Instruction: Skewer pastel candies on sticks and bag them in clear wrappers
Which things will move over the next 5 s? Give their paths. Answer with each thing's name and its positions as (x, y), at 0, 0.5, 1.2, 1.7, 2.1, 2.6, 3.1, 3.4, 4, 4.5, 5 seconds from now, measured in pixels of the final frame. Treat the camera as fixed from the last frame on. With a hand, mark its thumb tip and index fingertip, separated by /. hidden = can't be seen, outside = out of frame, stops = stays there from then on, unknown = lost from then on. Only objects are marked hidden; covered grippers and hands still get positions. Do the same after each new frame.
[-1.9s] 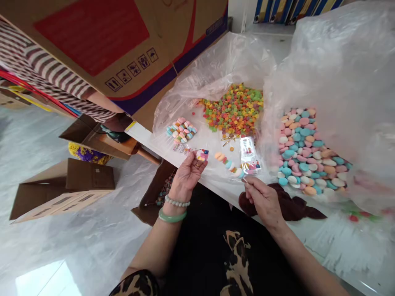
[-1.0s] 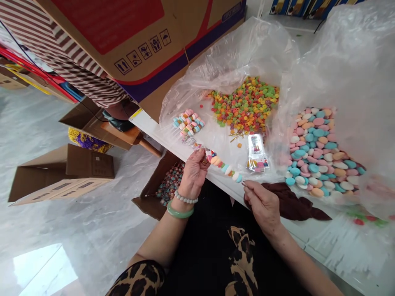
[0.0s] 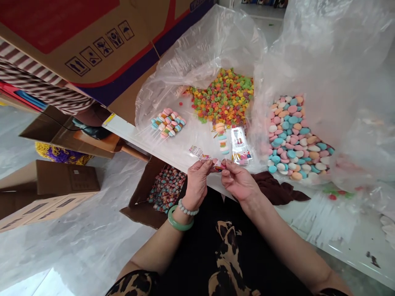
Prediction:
candy skewer with orange tip and blue base: (222, 142) (217, 162) (213, 165) (205, 164) (205, 161) (206, 160) (206, 161) (205, 163) (206, 163) (200, 156) (201, 153)
clear printed wrapper: (206, 159) (188, 151) (193, 150) (195, 151) (199, 155) (202, 157) (200, 158) (201, 160) (203, 159) (201, 157) (202, 154)
left hand: (213, 160)/(212, 162) (186, 147)/(189, 152) (195, 151)/(198, 153) (198, 153)/(203, 153) (207, 158)/(211, 161) (202, 154)/(205, 157) (200, 154)/(201, 158) (200, 154)/(203, 160) (205, 156)/(208, 162) (210, 160)/(208, 159) (218, 164)/(218, 164)
right hand: (224, 162)/(227, 163) (236, 179)/(233, 180) (230, 180)/(227, 183) (218, 180)/(220, 183) (222, 177)/(218, 179) (220, 175)/(220, 180) (225, 173)/(220, 176) (226, 175)/(217, 172) (223, 175)/(215, 173) (223, 174)/(219, 178) (221, 177)/(214, 166)

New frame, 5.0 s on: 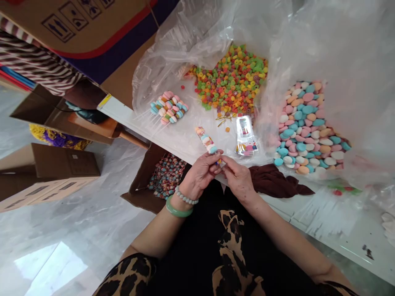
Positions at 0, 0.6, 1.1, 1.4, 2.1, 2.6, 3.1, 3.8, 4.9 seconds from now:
candy skewer with orange tip and blue base: (206, 141) (212, 138) (200, 140) (212, 146) (192, 129) (197, 126) (207, 127) (219, 129) (236, 133)
clear printed wrapper: (207, 142) (213, 139) (201, 141) (213, 147) (192, 130) (197, 127) (207, 128) (219, 130) (235, 135)
gold twist tie: hidden hidden hidden hidden hidden (227, 122) (234, 119) (218, 145) (206, 139)
left hand: (224, 154)/(223, 154) (223, 153)/(230, 157) (216, 144)/(222, 146) (230, 159)/(231, 152) (191, 145)/(192, 152) (196, 140)/(195, 147) (205, 141)/(204, 147) (216, 142)/(213, 150) (209, 151)/(213, 155)
right hand: (225, 167)/(218, 156) (221, 157)/(229, 171) (217, 155)/(214, 158) (226, 155)/(226, 164) (226, 124)/(221, 128) (232, 117)/(227, 122) (236, 122)/(232, 125) (219, 148)/(219, 150) (215, 155)/(211, 137)

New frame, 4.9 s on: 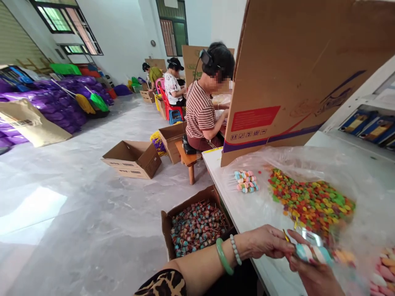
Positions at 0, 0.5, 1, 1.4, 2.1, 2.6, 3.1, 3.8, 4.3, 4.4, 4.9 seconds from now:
candy skewer with orange tip and blue base: (322, 256) (282, 245) (251, 236) (254, 232) hidden hidden hidden hidden hidden hidden hidden
clear printed wrapper: (320, 256) (281, 243) (251, 234) (257, 231) hidden hidden hidden hidden hidden hidden hidden
candy skewer with blue tip and peach base: hidden hidden hidden hidden hidden (237, 186) (264, 197) (276, 215) (275, 215) (275, 215) (270, 219)
left hand: (296, 253)/(287, 255) (248, 237)/(246, 234) (253, 212)/(259, 229) (243, 228)/(252, 226) (230, 189)/(229, 192) (235, 189)/(233, 190) (268, 213)/(264, 213) (255, 185)/(255, 182) (273, 200)/(271, 202) (272, 201)/(269, 202) (269, 207)/(266, 204)

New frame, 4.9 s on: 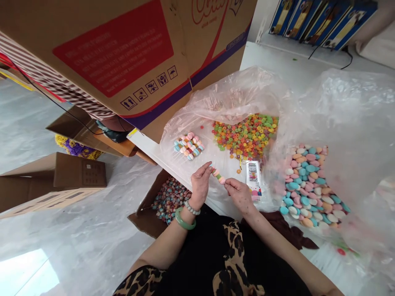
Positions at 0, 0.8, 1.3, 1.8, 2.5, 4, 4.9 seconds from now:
candy skewer with blue tip and peach base: (217, 175) (229, 178) (259, 173) (262, 174) (265, 175) (249, 171) (252, 168)
clear printed wrapper: (254, 178) (254, 178) (254, 178) (254, 178) (247, 177) (230, 176) (222, 166)
left hand: (212, 167)/(211, 163) (225, 168)/(224, 163) (223, 198)/(225, 185) (270, 235)/(267, 230) (257, 193)/(254, 188) (241, 174)/(239, 176) (227, 165)/(226, 167)
right hand: (226, 184)/(224, 187) (237, 188)/(237, 193) (257, 185)/(259, 186) (263, 185)/(264, 191) (263, 191)/(260, 190) (244, 185)/(248, 191) (255, 182)/(259, 192)

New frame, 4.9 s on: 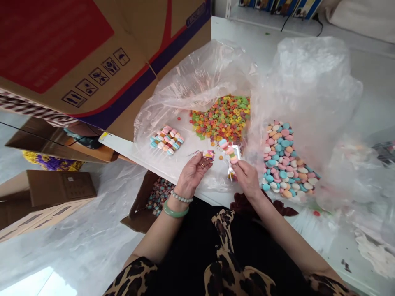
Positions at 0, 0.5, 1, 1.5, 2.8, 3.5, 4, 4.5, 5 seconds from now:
candy skewer with blue tip and peach base: (228, 151) (221, 161) (220, 164) (216, 165) (219, 162) (215, 167) (216, 164) stops
clear printed wrapper: (203, 155) (198, 153) (196, 152) (196, 154) (197, 155) (194, 155) (195, 155) (194, 154) (196, 158)
left hand: (203, 152)/(204, 155) (196, 151)/(199, 152) (196, 150)/(196, 151) (194, 152)/(196, 153) (194, 152)/(197, 155) (191, 153)/(193, 153) (193, 152)/(195, 154) (191, 154)/(192, 155) (195, 155)/(196, 156)
right hand: (232, 164)/(237, 173) (228, 173)/(229, 182) (233, 174)/(229, 170) (226, 175)/(230, 185) (231, 171)/(228, 169) (228, 174)/(227, 175) (227, 173)/(225, 177) (230, 173)/(228, 174) (224, 175)/(230, 184)

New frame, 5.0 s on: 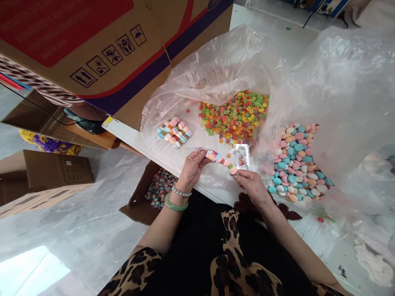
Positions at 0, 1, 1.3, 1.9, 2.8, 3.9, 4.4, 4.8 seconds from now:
candy skewer with blue tip and peach base: (224, 162) (218, 166) (220, 164) (218, 161) (212, 159) (213, 162) (214, 160) (213, 158)
clear printed wrapper: (202, 154) (205, 147) (204, 150) (206, 149) (201, 147) (207, 144) (207, 145) (203, 147)
left hand: (205, 151)/(206, 152) (207, 148)/(208, 148) (210, 154)/(208, 152) (214, 153)/(216, 159) (207, 152)/(211, 158) (208, 153)/(216, 155) (210, 153)/(214, 152) (207, 150)/(204, 152)
right hand: (233, 175)/(238, 184) (232, 174)/(229, 177) (227, 176)/(228, 183) (231, 172)/(226, 172) (218, 171)/(218, 176) (216, 179)/(212, 180) (218, 173)/(213, 175) (222, 168)/(222, 176)

